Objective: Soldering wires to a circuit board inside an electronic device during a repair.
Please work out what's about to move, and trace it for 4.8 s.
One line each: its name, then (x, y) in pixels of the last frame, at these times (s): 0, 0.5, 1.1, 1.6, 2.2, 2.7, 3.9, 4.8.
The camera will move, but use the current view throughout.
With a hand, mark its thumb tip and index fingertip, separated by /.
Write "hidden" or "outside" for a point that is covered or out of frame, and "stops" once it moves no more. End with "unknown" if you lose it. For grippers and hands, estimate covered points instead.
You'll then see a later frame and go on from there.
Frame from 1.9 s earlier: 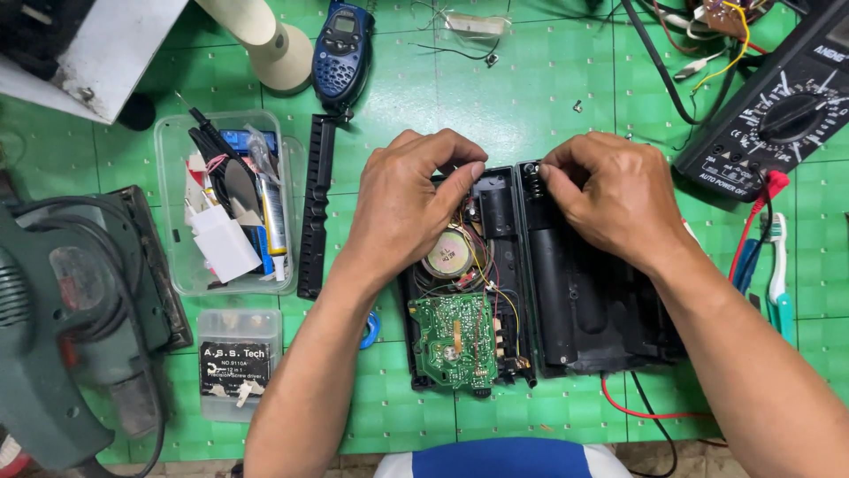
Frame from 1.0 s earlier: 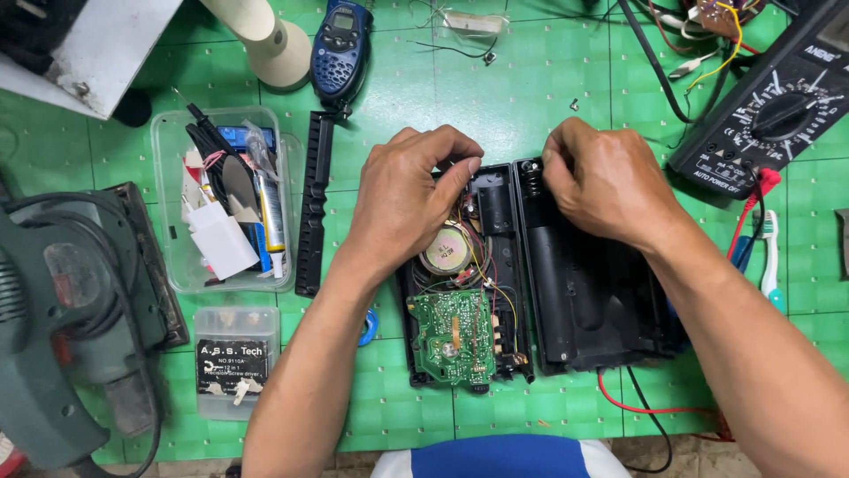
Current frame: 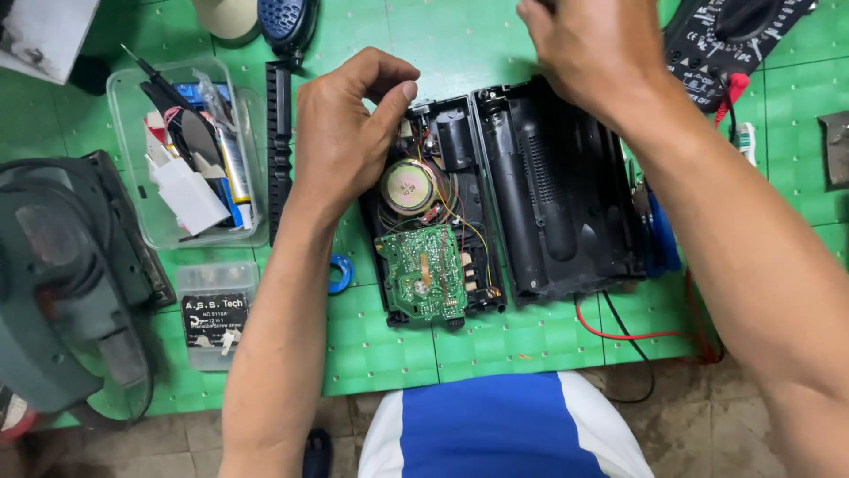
black plastic radio back cover: (560, 194) (560, 194) (557, 182) (602, 157) (707, 94) (706, 200) (627, 222) (598, 203)
left hand: (412, 85)/(415, 81) (415, 100)/(413, 81) (423, 113)/(420, 76) (470, 179)/(466, 133) (499, 176)/(525, 149) (507, 174)/(531, 155) (523, 194)/(508, 132) (519, 185)/(491, 115)
right hand: (522, 14)/(549, 28) (652, 128)/(657, 125) (618, 172)/(626, 176) (679, 155)/(691, 156) (687, 156)/(749, 122) (699, 182)/(697, 156) (705, 178)/(708, 168) (669, 160)/(676, 159)

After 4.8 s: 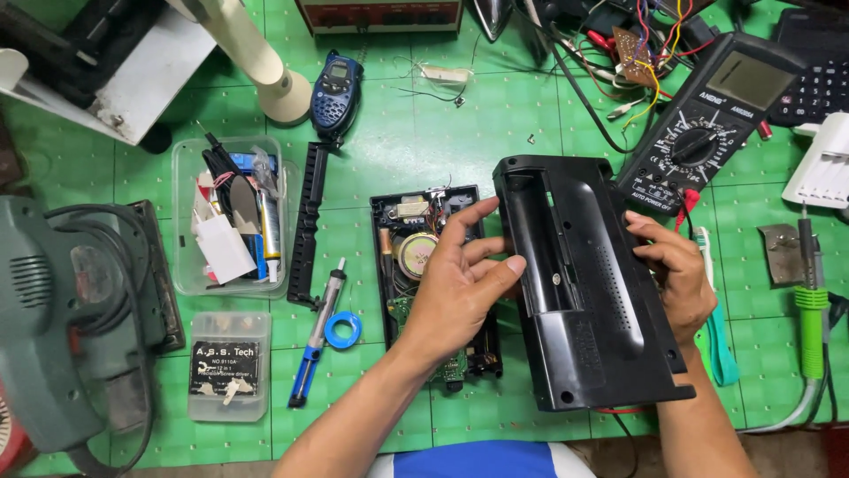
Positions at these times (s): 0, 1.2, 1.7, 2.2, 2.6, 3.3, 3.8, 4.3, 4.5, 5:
black plastic radio back cover: (584, 281) (592, 286) (625, 293) (637, 217) (615, 238) (607, 248) (597, 249) (570, 261) (570, 264) (571, 270)
left hand: (518, 261)/(496, 203) (522, 267)/(501, 204) (523, 257)/(531, 219) (530, 266)/(532, 233) (530, 271)/(533, 253) (530, 275)/(539, 265) (517, 285)/(527, 268) (373, 342)/(384, 318) (350, 361)/(360, 341) (368, 379)/(373, 363)
right hand: (638, 251)/(643, 251) (651, 257)/(658, 255) (667, 264)/(665, 250) (668, 239)/(689, 264) (667, 229)/(681, 266) (659, 230)/(695, 275) (646, 232)/(691, 273) (612, 242)/(654, 277) (610, 244)/(650, 281) (611, 248)/(650, 287)

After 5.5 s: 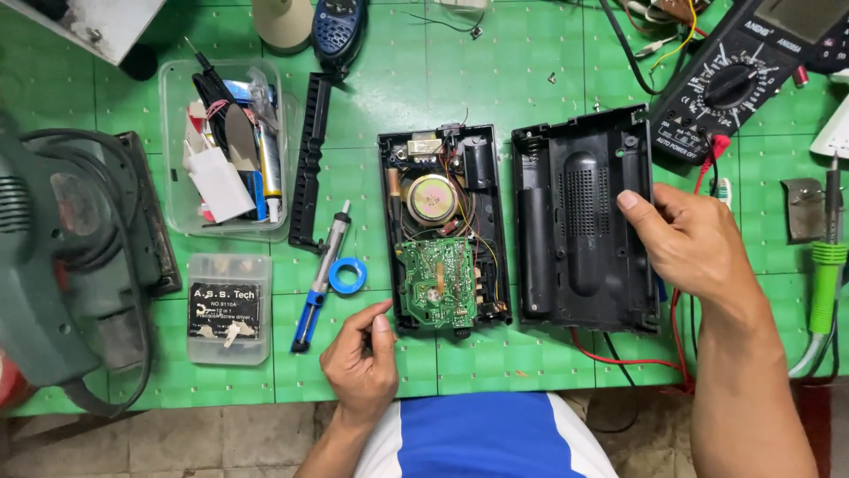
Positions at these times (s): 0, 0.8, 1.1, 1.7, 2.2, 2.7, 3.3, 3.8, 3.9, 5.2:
right hand: (627, 196)/(672, 233) (616, 194)/(663, 233) (609, 194)/(664, 233) (606, 194)/(655, 234) (609, 193)/(660, 233) (617, 196)/(666, 233) (615, 205)/(637, 227) (616, 206)/(631, 224) (616, 205)/(627, 221) (636, 196)/(630, 200)

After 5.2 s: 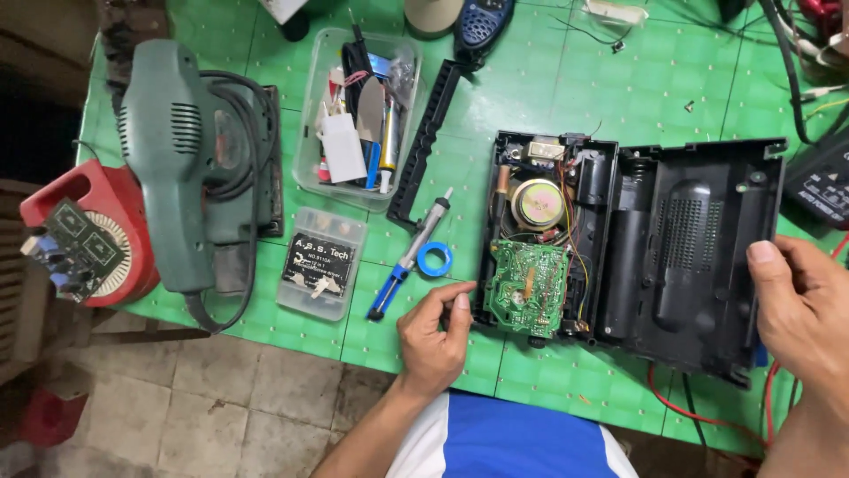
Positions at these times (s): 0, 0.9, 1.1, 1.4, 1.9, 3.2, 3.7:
black plastic radio back cover: (690, 259) (691, 252) (690, 250) (686, 251) (685, 252) (674, 246) (673, 246)
left hand: (463, 297)/(473, 284) (451, 312)/(456, 295) (402, 292)/(389, 275) (406, 282)/(393, 269) (411, 285)/(401, 276) (429, 297)/(412, 284) (471, 325)/(467, 319)
right hand: (762, 244)/(749, 247) (763, 246)/(757, 238) (764, 245)/(757, 247) (759, 246)/(756, 235) (752, 248)/(750, 232) (735, 250)/(759, 281) (725, 257)/(740, 251)

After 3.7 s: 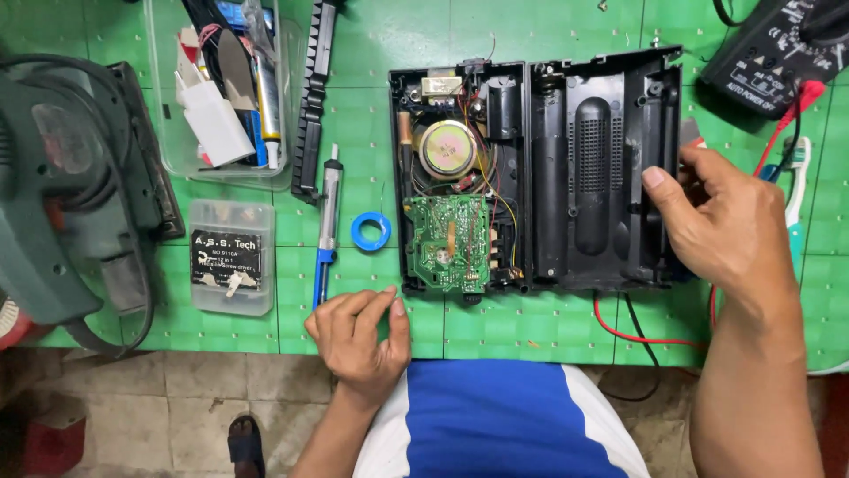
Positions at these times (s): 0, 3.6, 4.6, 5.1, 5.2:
thin red wire: hidden (545, 153) (542, 123) (542, 132) (540, 134)
right hand: (655, 176)/(672, 166) (574, 162)/(569, 170) (576, 113)/(569, 123) (578, 126)/(571, 134) (576, 128)/(570, 137)

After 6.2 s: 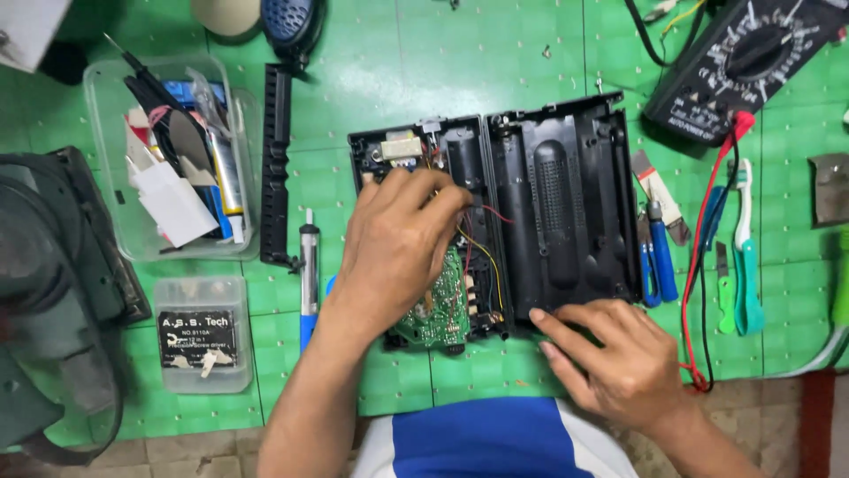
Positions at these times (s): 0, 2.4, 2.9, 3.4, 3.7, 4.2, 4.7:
blue solder wire spool: (330, 285) (330, 285) (330, 285) (350, 310) (496, 296) (619, 305) (535, 317)
green-handled soldering iron: hidden hidden hidden (822, 227) (746, 203) (736, 219) (677, 215)
left hand: (462, 204)/(462, 202) (226, 326)/(221, 322) (357, 308)/(317, 271) (375, 313)/(350, 278) (513, 305)/(522, 270) (656, 304)/(649, 297) (569, 308)/(568, 309)

